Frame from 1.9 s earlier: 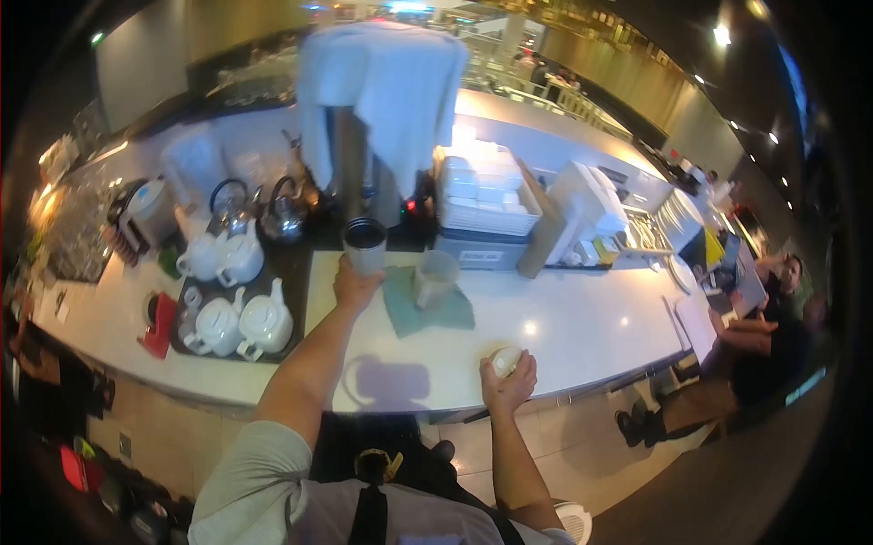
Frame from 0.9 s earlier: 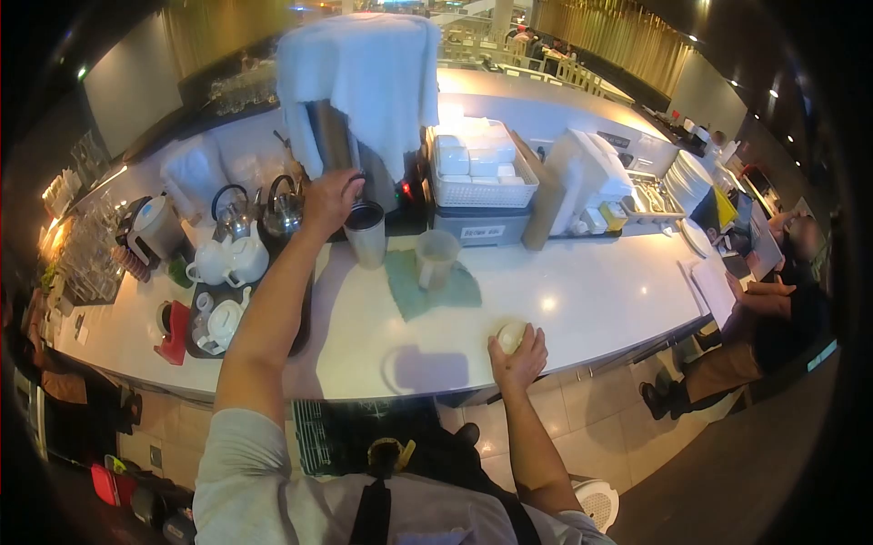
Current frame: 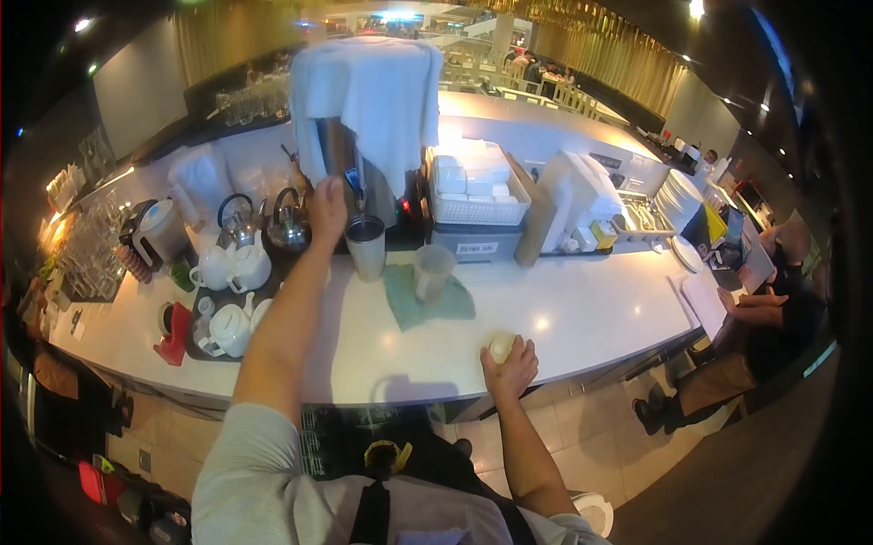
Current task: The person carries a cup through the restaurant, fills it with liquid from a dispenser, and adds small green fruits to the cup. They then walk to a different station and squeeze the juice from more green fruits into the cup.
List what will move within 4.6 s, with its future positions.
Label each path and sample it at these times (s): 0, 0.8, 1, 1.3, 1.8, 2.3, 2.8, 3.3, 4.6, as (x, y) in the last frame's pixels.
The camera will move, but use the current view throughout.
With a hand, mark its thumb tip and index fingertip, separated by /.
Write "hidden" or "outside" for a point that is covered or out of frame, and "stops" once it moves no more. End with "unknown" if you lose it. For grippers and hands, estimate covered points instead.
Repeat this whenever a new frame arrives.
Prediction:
steel kettle with black handle: (288, 226) (288, 226) (288, 226) (288, 226) (297, 226) (300, 227) (287, 209) (286, 229) (305, 234)
left hand: (341, 183)/(336, 181) (373, 277)/(354, 263) (372, 275)/(351, 262) (311, 213)/(291, 213) (295, 210)/(286, 209) (292, 205)/(288, 201) (267, 174)/(265, 185) (276, 174)/(269, 185) (334, 180)/(321, 183)

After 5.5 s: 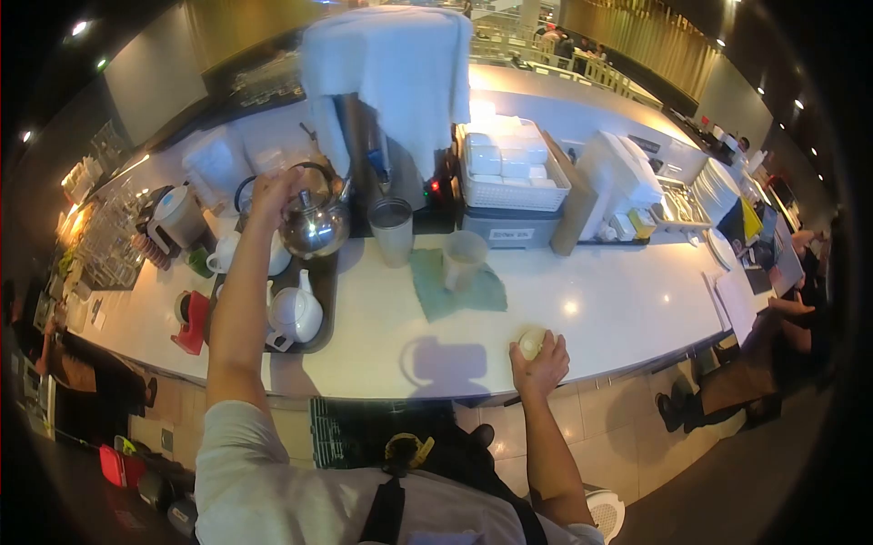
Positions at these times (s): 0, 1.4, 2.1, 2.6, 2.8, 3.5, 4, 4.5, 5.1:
left hand: (301, 169)/(298, 179) (368, 157)/(360, 148) (376, 159)/(368, 152) (374, 158)/(368, 151) (373, 158)/(366, 148) (375, 157)/(368, 148) (375, 158)/(369, 152) (393, 193)/(375, 171) (413, 233)/(366, 192)

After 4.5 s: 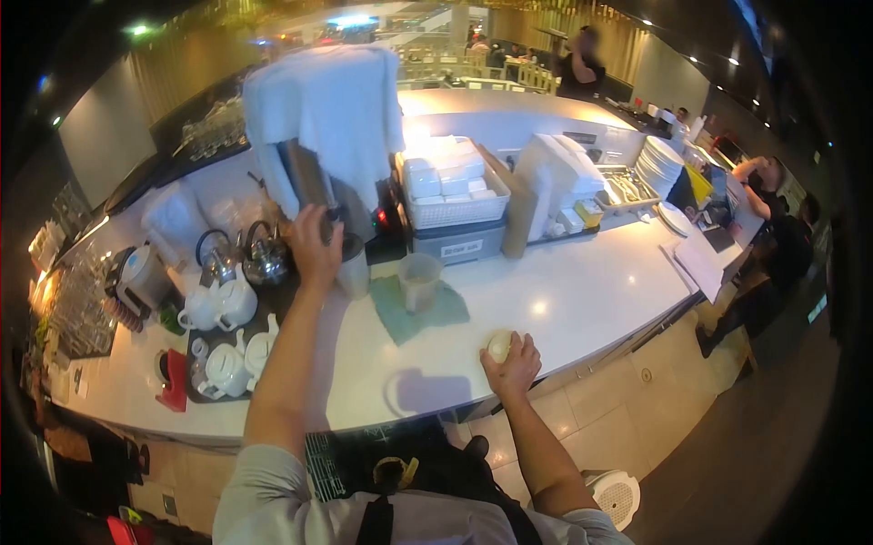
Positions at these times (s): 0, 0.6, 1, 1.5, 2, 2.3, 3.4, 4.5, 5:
cream steel tumbler: (352, 267) (347, 259) (337, 283) (428, 401) (602, 410) (661, 368) (748, 331) (778, 307) (784, 295)
cream round tumbler lid: (501, 345) (501, 345) (502, 346) (564, 415) (625, 495) (630, 478) (692, 461) hidden hidden
left hand: (342, 229)/(322, 210) (367, 264)/(318, 231) (359, 289)/(306, 259) (457, 409)/(389, 372) (621, 432)/(594, 374) (671, 395)/(667, 335) (754, 341)/(756, 311) (780, 311)/(784, 294) (788, 301)/(788, 285)
right hand: (487, 354)/(518, 334) (487, 354)/(519, 334) (490, 356)/(521, 335) (580, 406)/(561, 399) (637, 484)/(627, 482) (646, 466)/(636, 466) (700, 449)/(692, 455) (743, 402)/(736, 407) (777, 339)/(774, 347)

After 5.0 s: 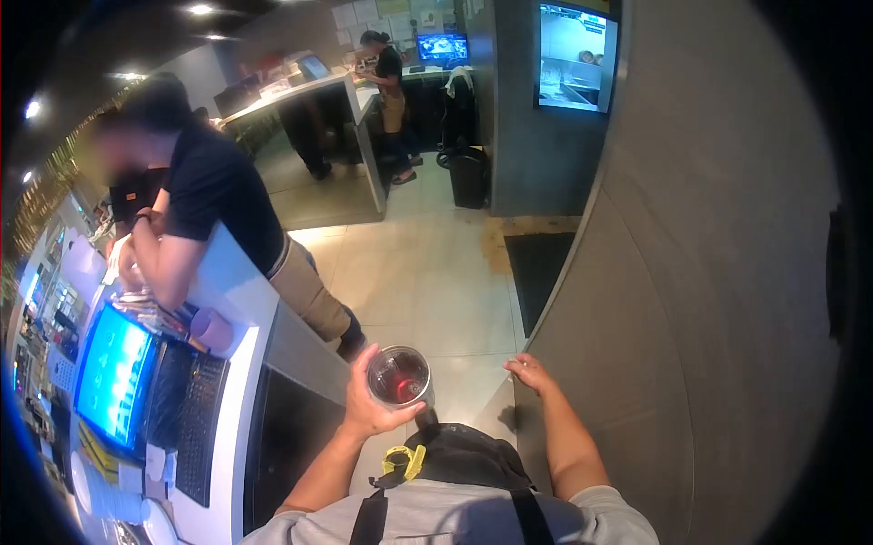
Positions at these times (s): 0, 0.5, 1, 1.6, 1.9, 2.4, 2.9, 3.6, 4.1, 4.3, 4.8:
cream steel tumbler: (398, 379) (426, 236) (467, 166) (511, 144) (539, 136) (594, 138) (638, 146) (679, 172) (698, 202) (704, 214) (716, 234)
cream round tumbler lid: hidden hidden hidden hidden hidden hidden hidden (635, 244) (691, 260) (690, 274) (677, 276)
left hand: (420, 405)/(374, 349) (430, 244)/(414, 201) (476, 171)/(464, 139) (517, 142)/(510, 120) (540, 134)/(542, 115) (595, 135)/(599, 118) (638, 145)/(645, 127) (674, 164)/(690, 161) (693, 194)/(711, 189) (698, 206)/(718, 200) (708, 225)/(731, 222)
right hand: (506, 368)/(518, 361) (526, 392)/(518, 381) (523, 280)/(523, 296) (544, 246)/(553, 260) (550, 269)/(551, 287) (554, 260)/(547, 277) (650, 220)/(651, 230) (647, 245)/(640, 255) (699, 265)/(697, 266) (700, 284)/(697, 280) (682, 287)/(684, 284)

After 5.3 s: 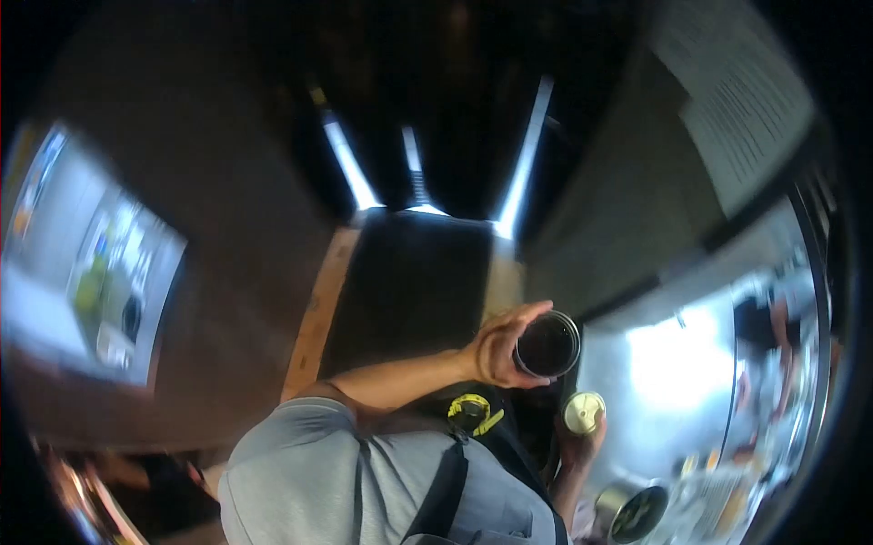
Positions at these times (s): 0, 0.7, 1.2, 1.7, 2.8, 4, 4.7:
cream steel tumbler: (546, 346) (261, 272) (152, 266) (136, 267) (145, 271) hidden hidden
cream round tumbler lid: (584, 413) (407, 315) (348, 244) (184, 245) (162, 249) hidden hidden
left hand: (542, 380)/(545, 304) (257, 288)/(232, 251) (156, 260)/(125, 264) (138, 260)/(114, 267) (208, 274)/(208, 269) (460, 373)/(466, 367) (584, 477)/(595, 476)
right hand: (603, 412)/(591, 399) (410, 298)/(409, 304) (343, 238)/(347, 241) (182, 239)/(187, 241) (232, 254)/(236, 255) (593, 530)/(589, 528) (603, 530)/(599, 530)

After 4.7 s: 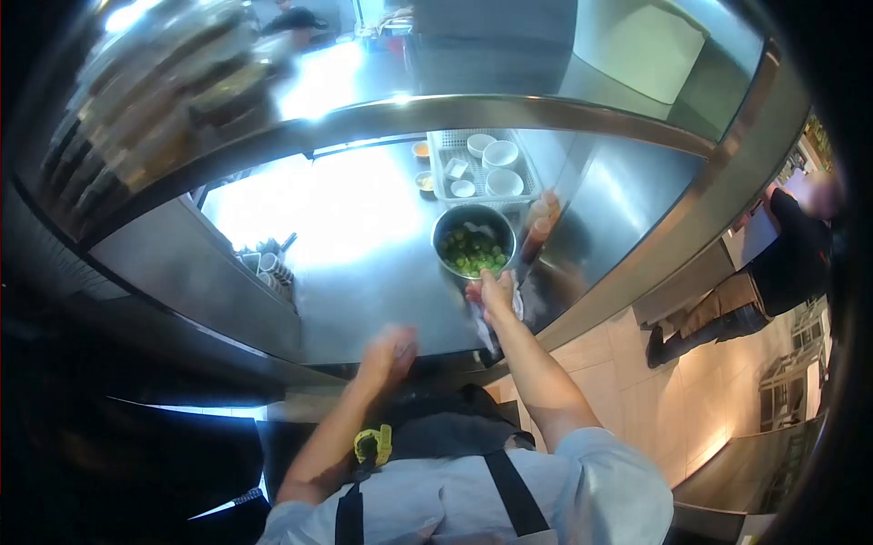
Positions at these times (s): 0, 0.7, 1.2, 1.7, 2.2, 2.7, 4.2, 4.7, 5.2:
handful of small green citrus fruits: hidden hidden hidden hidden (491, 257) (493, 254) (391, 531) outside outside
small green citrus fruit: hidden hidden hidden hidden hidden hidden (381, 527) outside outside
left hand: (414, 345)/(410, 333) (502, 245)/(482, 222) (500, 251)/(488, 225) (501, 257)/(485, 244) (495, 263)/(494, 251) (498, 260)/(497, 251) (365, 521)/(379, 514) outside outside
right hand: (485, 269)/(488, 270) (485, 265)/(489, 270) (489, 265)/(492, 265) (483, 266)/(491, 260) (486, 266)/(503, 259) (491, 265)/(496, 254) (377, 525)/(360, 516) outside outside

